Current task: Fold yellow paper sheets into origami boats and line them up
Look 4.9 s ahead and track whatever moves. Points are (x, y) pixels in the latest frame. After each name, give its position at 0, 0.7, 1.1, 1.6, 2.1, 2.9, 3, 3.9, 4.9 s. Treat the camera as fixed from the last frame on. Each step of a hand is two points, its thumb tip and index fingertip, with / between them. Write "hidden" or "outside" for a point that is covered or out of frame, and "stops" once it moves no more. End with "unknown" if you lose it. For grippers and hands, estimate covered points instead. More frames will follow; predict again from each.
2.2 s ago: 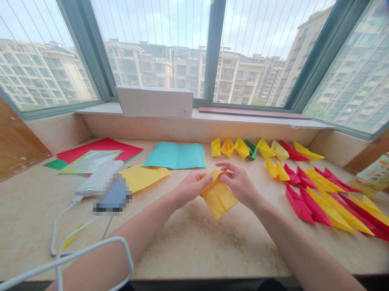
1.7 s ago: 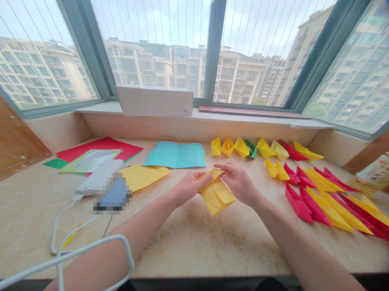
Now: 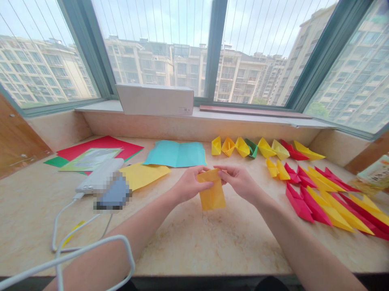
yellow origami boat: (211, 190) (212, 189) (212, 191) (214, 194) (217, 195) (206, 174) (206, 176) (213, 187) (209, 180)
left hand: (216, 185)/(214, 177) (215, 183)/(214, 180) (216, 181)/(218, 182) (215, 182)/(215, 187) (216, 187)/(217, 189) (207, 169)/(208, 166) (209, 171)/(209, 168) (219, 183)/(212, 192) (213, 174)/(215, 180)
right hand: (218, 173)/(212, 168) (217, 177)/(214, 172) (217, 178)/(213, 171) (216, 178)/(215, 181) (215, 178)/(210, 175) (223, 179)/(211, 169) (220, 178)/(211, 173) (217, 174)/(214, 172) (218, 179)/(206, 169)

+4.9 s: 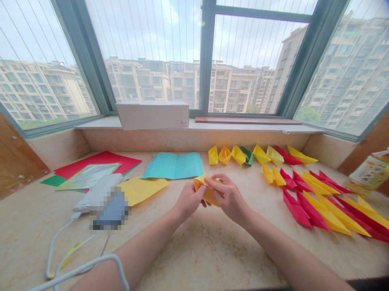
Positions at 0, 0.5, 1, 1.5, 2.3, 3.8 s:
left hand: (210, 185)/(213, 191) (205, 181)/(211, 182) (204, 175)/(208, 184) (201, 175)/(205, 186) (202, 176)/(204, 177) (205, 178)/(201, 175)
right hand: (215, 189)/(203, 180) (217, 186)/(206, 179) (219, 185)/(207, 181) (219, 186)/(207, 181) (216, 184)/(210, 178) (223, 181)/(216, 175)

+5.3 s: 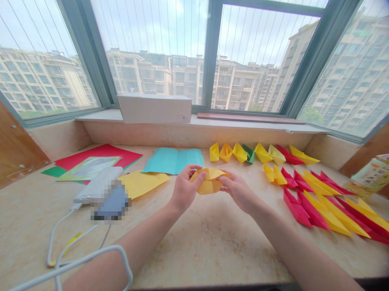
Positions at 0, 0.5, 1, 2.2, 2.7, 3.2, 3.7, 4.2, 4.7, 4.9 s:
yellow origami boat: (208, 180) (215, 181) (211, 193) (212, 194) (211, 191) (214, 191) (215, 181) (213, 176) (204, 171) (201, 171)
left hand: (206, 172)/(202, 169) (202, 171)/(212, 176) (218, 183)/(220, 187) (218, 183)/(219, 186) (213, 178)/(215, 184) (221, 191)/(221, 185) (218, 187)/(214, 182) (212, 179)/(205, 175) (206, 174)/(212, 171) (204, 171)/(208, 168)
right hand: (218, 178)/(212, 171) (224, 173)/(219, 167) (217, 182)/(211, 168) (216, 182)/(214, 185) (218, 175)/(209, 180) (216, 178)/(215, 181) (220, 173)/(218, 174) (221, 172)/(217, 174) (217, 184)/(207, 179) (213, 191)/(203, 179)

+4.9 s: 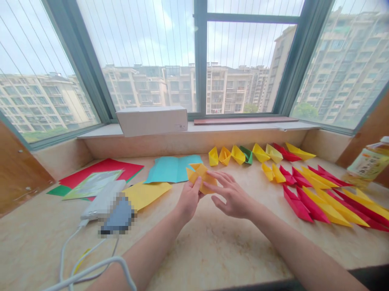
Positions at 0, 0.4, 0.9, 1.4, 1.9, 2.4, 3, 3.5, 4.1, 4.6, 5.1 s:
yellow origami boat: (201, 177) (212, 183) (203, 185) (206, 183) (205, 182) (211, 182) (212, 185) (211, 187) (212, 185) (215, 200) (214, 194)
left hand: (204, 177)/(208, 173) (215, 185)/(221, 184) (208, 180)/(211, 178) (199, 176)/(210, 173) (199, 178)/(209, 171) (211, 184)/(212, 177) (211, 184)/(213, 184) (213, 185)/(209, 186) (209, 182)/(210, 182) (221, 193)/(221, 199) (221, 193)/(217, 195)
right hand: (214, 196)/(204, 185) (214, 183)/(215, 172) (213, 192)/(202, 182) (213, 188)/(206, 178) (213, 185)/(215, 183) (215, 184)/(216, 178) (215, 185)/(216, 186) (213, 186)/(217, 191) (218, 178)/(218, 173) (217, 182)/(220, 164) (217, 181)/(216, 184)

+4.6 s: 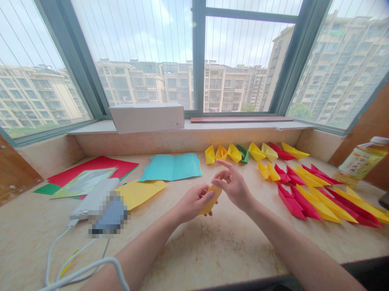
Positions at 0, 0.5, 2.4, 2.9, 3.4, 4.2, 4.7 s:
yellow origami boat: (210, 199) (209, 192) (213, 185) (207, 190) (207, 191) (215, 190) (215, 191)
left hand: (216, 192)/(217, 197) (217, 191)/(213, 194) (202, 190)/(201, 182) (205, 196)/(203, 183) (207, 194)/(205, 187) (203, 191)/(204, 194) (201, 189)/(204, 193)
right hand: (213, 180)/(216, 162) (212, 179)/(212, 182) (212, 184)/(208, 180) (209, 193)/(207, 190) (210, 192)/(208, 194) (208, 192)/(209, 192) (206, 191)/(209, 192)

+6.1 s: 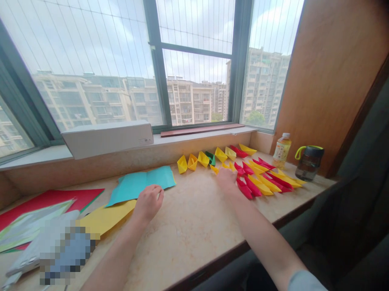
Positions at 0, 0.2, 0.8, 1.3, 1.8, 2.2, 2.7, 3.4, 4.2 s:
yellow paper sheet: (106, 217) (106, 217) (106, 217) (123, 210) (179, 193) (174, 183) (169, 197) (166, 198) (174, 174)
turquoise paper sheet: (143, 183) (143, 183) (143, 183) (143, 183) (143, 183) (143, 183) (143, 183) (143, 183) (133, 182)
left hand: (163, 191)/(163, 193) (159, 191)/(159, 193) (114, 232)/(106, 233) (112, 220)/(113, 223) (164, 198)/(168, 197) (156, 189)/(165, 179) (150, 194)/(152, 187) (142, 190)/(145, 185) (145, 190)/(148, 188)
right hand: (219, 173)/(220, 174) (217, 171)/(218, 172) (210, 171)/(207, 171) (207, 173)/(204, 173) (191, 187)/(189, 180) (194, 185)/(191, 177) (187, 194)/(182, 185) (190, 195)/(181, 197) (193, 181)/(188, 178)

